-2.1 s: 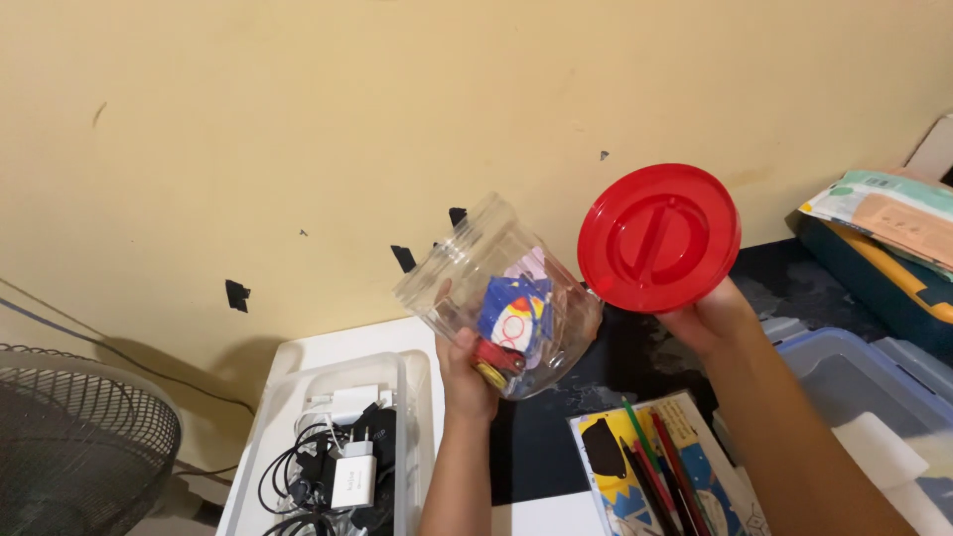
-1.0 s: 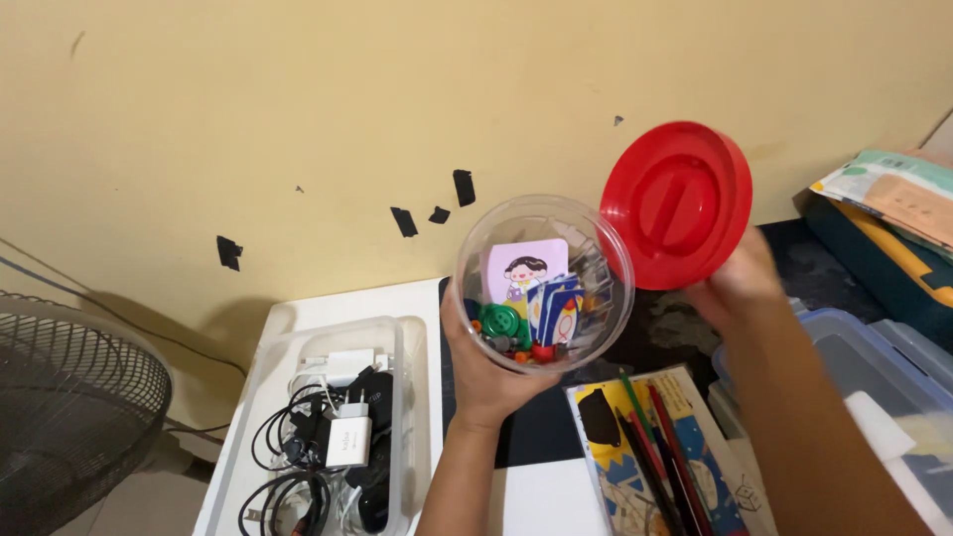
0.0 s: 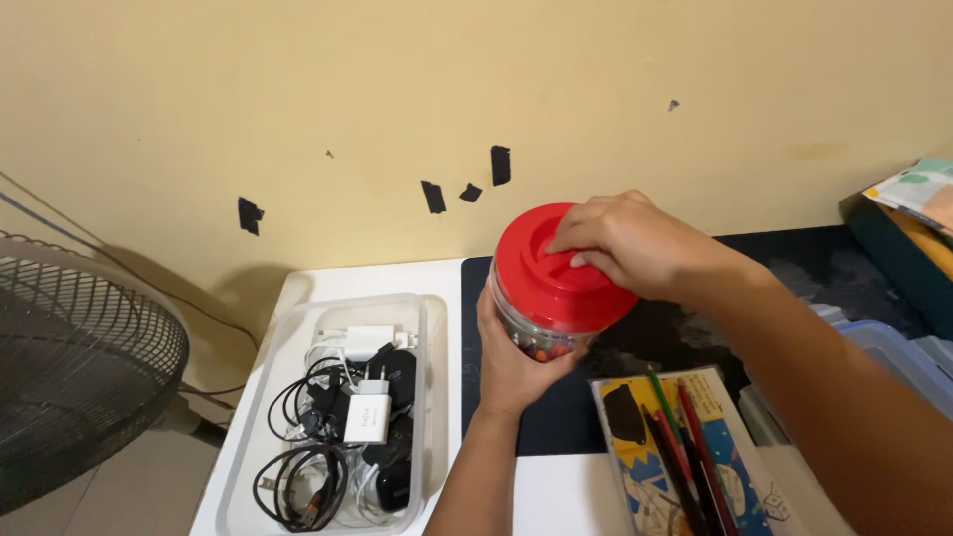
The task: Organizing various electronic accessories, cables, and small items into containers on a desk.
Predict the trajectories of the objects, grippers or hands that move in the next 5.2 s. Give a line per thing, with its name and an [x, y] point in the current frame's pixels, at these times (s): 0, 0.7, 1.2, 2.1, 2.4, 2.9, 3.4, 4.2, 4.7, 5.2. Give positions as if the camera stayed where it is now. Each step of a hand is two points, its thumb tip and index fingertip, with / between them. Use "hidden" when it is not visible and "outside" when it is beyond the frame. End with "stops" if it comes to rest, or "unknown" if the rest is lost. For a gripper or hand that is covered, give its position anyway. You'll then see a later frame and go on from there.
clear plastic jar with cards and small toys: [549, 302] [548, 307] [546, 308] [545, 312] [549, 307] [547, 295] [551, 275] [555, 265] stops
red round jar lid: [566, 265] [559, 270] [553, 272] [550, 277] [555, 264] [553, 250] [554, 223] stops
left hand: [582, 348]/[492, 274] [581, 352]/[487, 276] [580, 349]/[487, 278] [574, 356]/[495, 279] [583, 350]/[494, 275] [571, 330]/[503, 275] [545, 321]/[519, 282] [732, 359]/[722, 313] outside outside
right hand: [581, 258]/[552, 246] [561, 264]/[542, 250] [539, 267]/[555, 249] [537, 256]/[560, 234] [584, 253]/[609, 216] [559, 326]/[594, 237] [553, 292]/[597, 209] [843, 380]/[830, 362] outside outside

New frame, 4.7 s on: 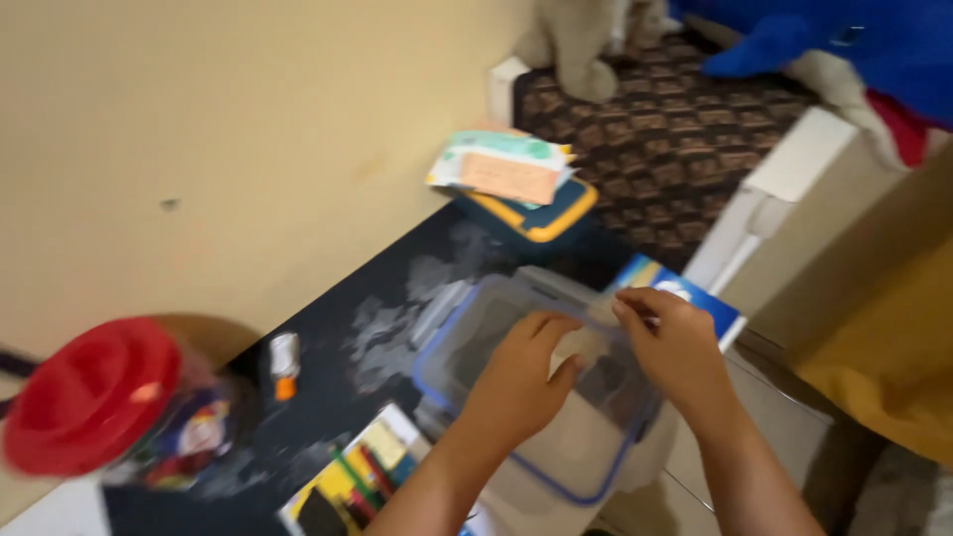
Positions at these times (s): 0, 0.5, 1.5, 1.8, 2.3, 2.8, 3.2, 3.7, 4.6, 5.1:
clear plastic jar with cards and small toys: [167, 424] [167, 424] [167, 424] [167, 424] [167, 424] [167, 424] [167, 424] [167, 424] [186, 425] [179, 436]
red round jar lid: [92, 396] [92, 396] [92, 396] [92, 396] [92, 396] [92, 396] [92, 396] [92, 396] [92, 396] [121, 400]
purple and white paper piece: [673, 290] [647, 309] [635, 300] [557, 269] [301, 361] [139, 467] [102, 495] [131, 492] [248, 485] [248, 485]
left hand: [577, 363]/[578, 325] [615, 325]/[609, 295] [625, 304]/[618, 266] [561, 280]/[556, 272] [262, 379]/[267, 367] [58, 520]/[84, 495] outside/[43, 528] outside [207, 457]/[23, 496] [189, 454]/[23, 493]
right hand: [616, 308]/[620, 293] [642, 308]/[664, 277] [654, 280]/[669, 282] [590, 266]/[598, 264] [334, 367]/[325, 354] [155, 477]/[148, 465] [124, 497]/[113, 487] [146, 502]/[148, 488] [66, 426]/[84, 408] [23, 430]/[60, 380]

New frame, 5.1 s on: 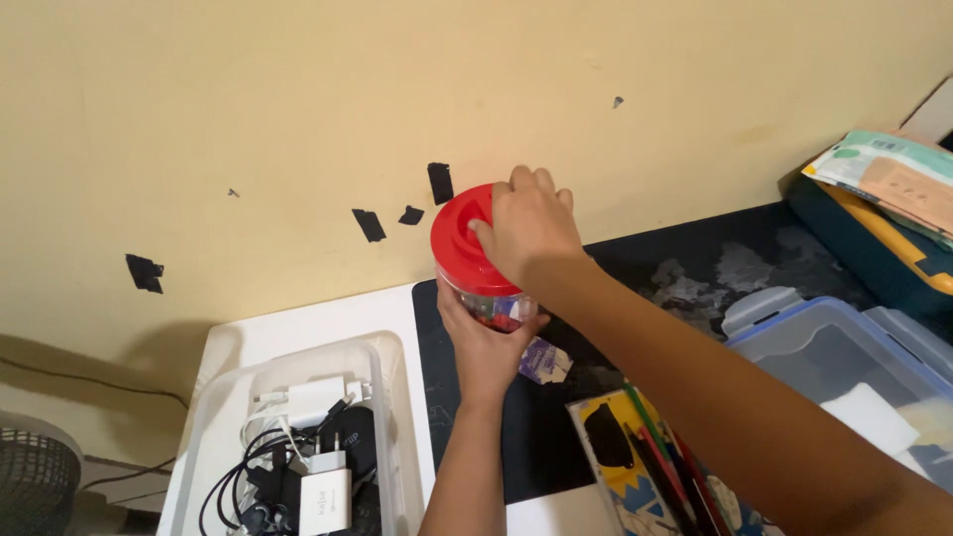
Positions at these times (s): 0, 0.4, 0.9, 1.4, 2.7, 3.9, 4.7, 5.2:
clear plastic jar with cards and small toys: [493, 289] [496, 288] [498, 287] [495, 282] [488, 264] stops
red round jar lid: [490, 238] [495, 239] [497, 238] [492, 239] [551, 192] [629, 295] stops
purple and white paper piece: [545, 362] [545, 362] [545, 362] [545, 362] [545, 362] [545, 362] [536, 352] [565, 318]
right hand: [475, 225]/[505, 202] [487, 228]/[503, 212] [487, 232]/[504, 223] [496, 237]/[487, 216] [584, 190]/[550, 171] [634, 286]/[620, 284] [540, 383]/[555, 351] [578, 346]/[581, 332]

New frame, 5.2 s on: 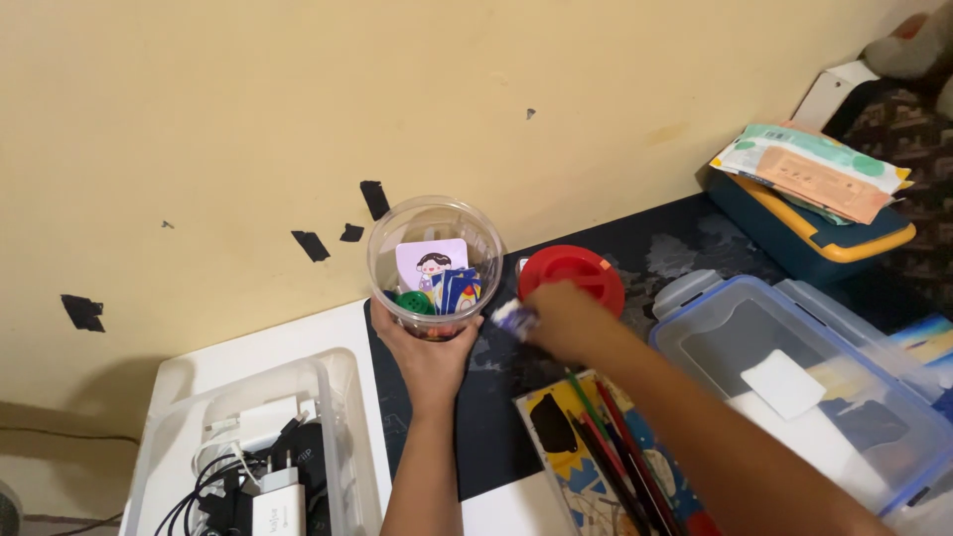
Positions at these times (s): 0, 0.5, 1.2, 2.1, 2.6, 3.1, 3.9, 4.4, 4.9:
clear plastic jar with cards and small toys: [436, 270] [433, 270] [431, 274] [427, 276] [433, 277] [434, 277] [444, 297] stops
red round jar lid: [570, 283] [570, 283] [570, 283] [564, 292] [560, 293] [487, 219] [439, 254] [440, 256] [449, 256]
purple and white paper piece: [511, 317] [474, 226] hidden hidden hidden hidden hidden hidden hidden
right hand: [526, 343]/[528, 329] [488, 233]/[497, 228] [447, 281]/[448, 263] [536, 280]/[547, 261] [565, 288]/[554, 280] [511, 216]/[486, 194] [453, 258]/[423, 248] [452, 261]/[424, 245] [434, 251]/[441, 232]

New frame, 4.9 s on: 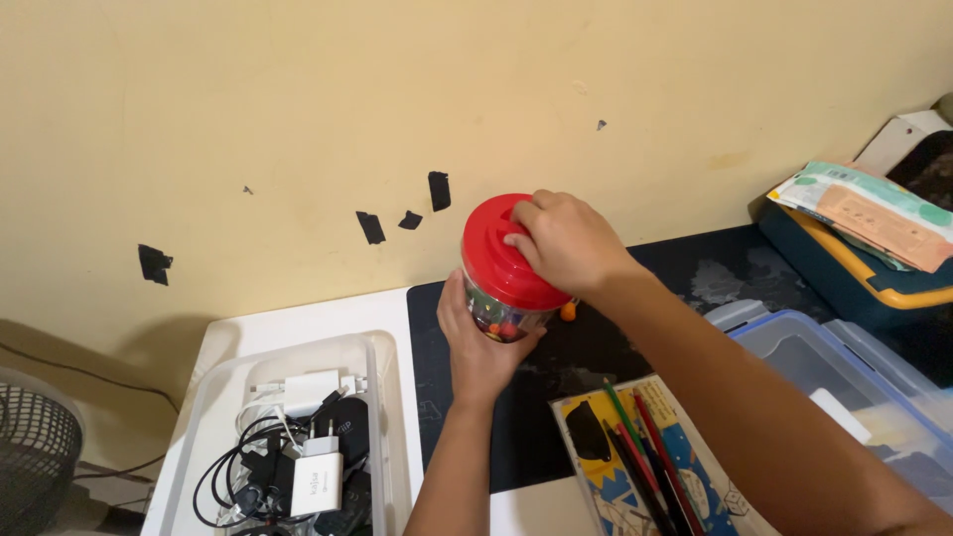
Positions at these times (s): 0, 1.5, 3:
clear plastic jar with cards and small toys: [512, 293] [538, 296] [522, 278]
red round jar lid: [521, 250] [556, 236] [520, 232]
left hand: [541, 332]/[458, 271] [488, 305]/[422, 272] [492, 313]/[469, 271]
right hand: [512, 242]/[519, 226] [553, 225]/[548, 211] [608, 226]/[595, 216]

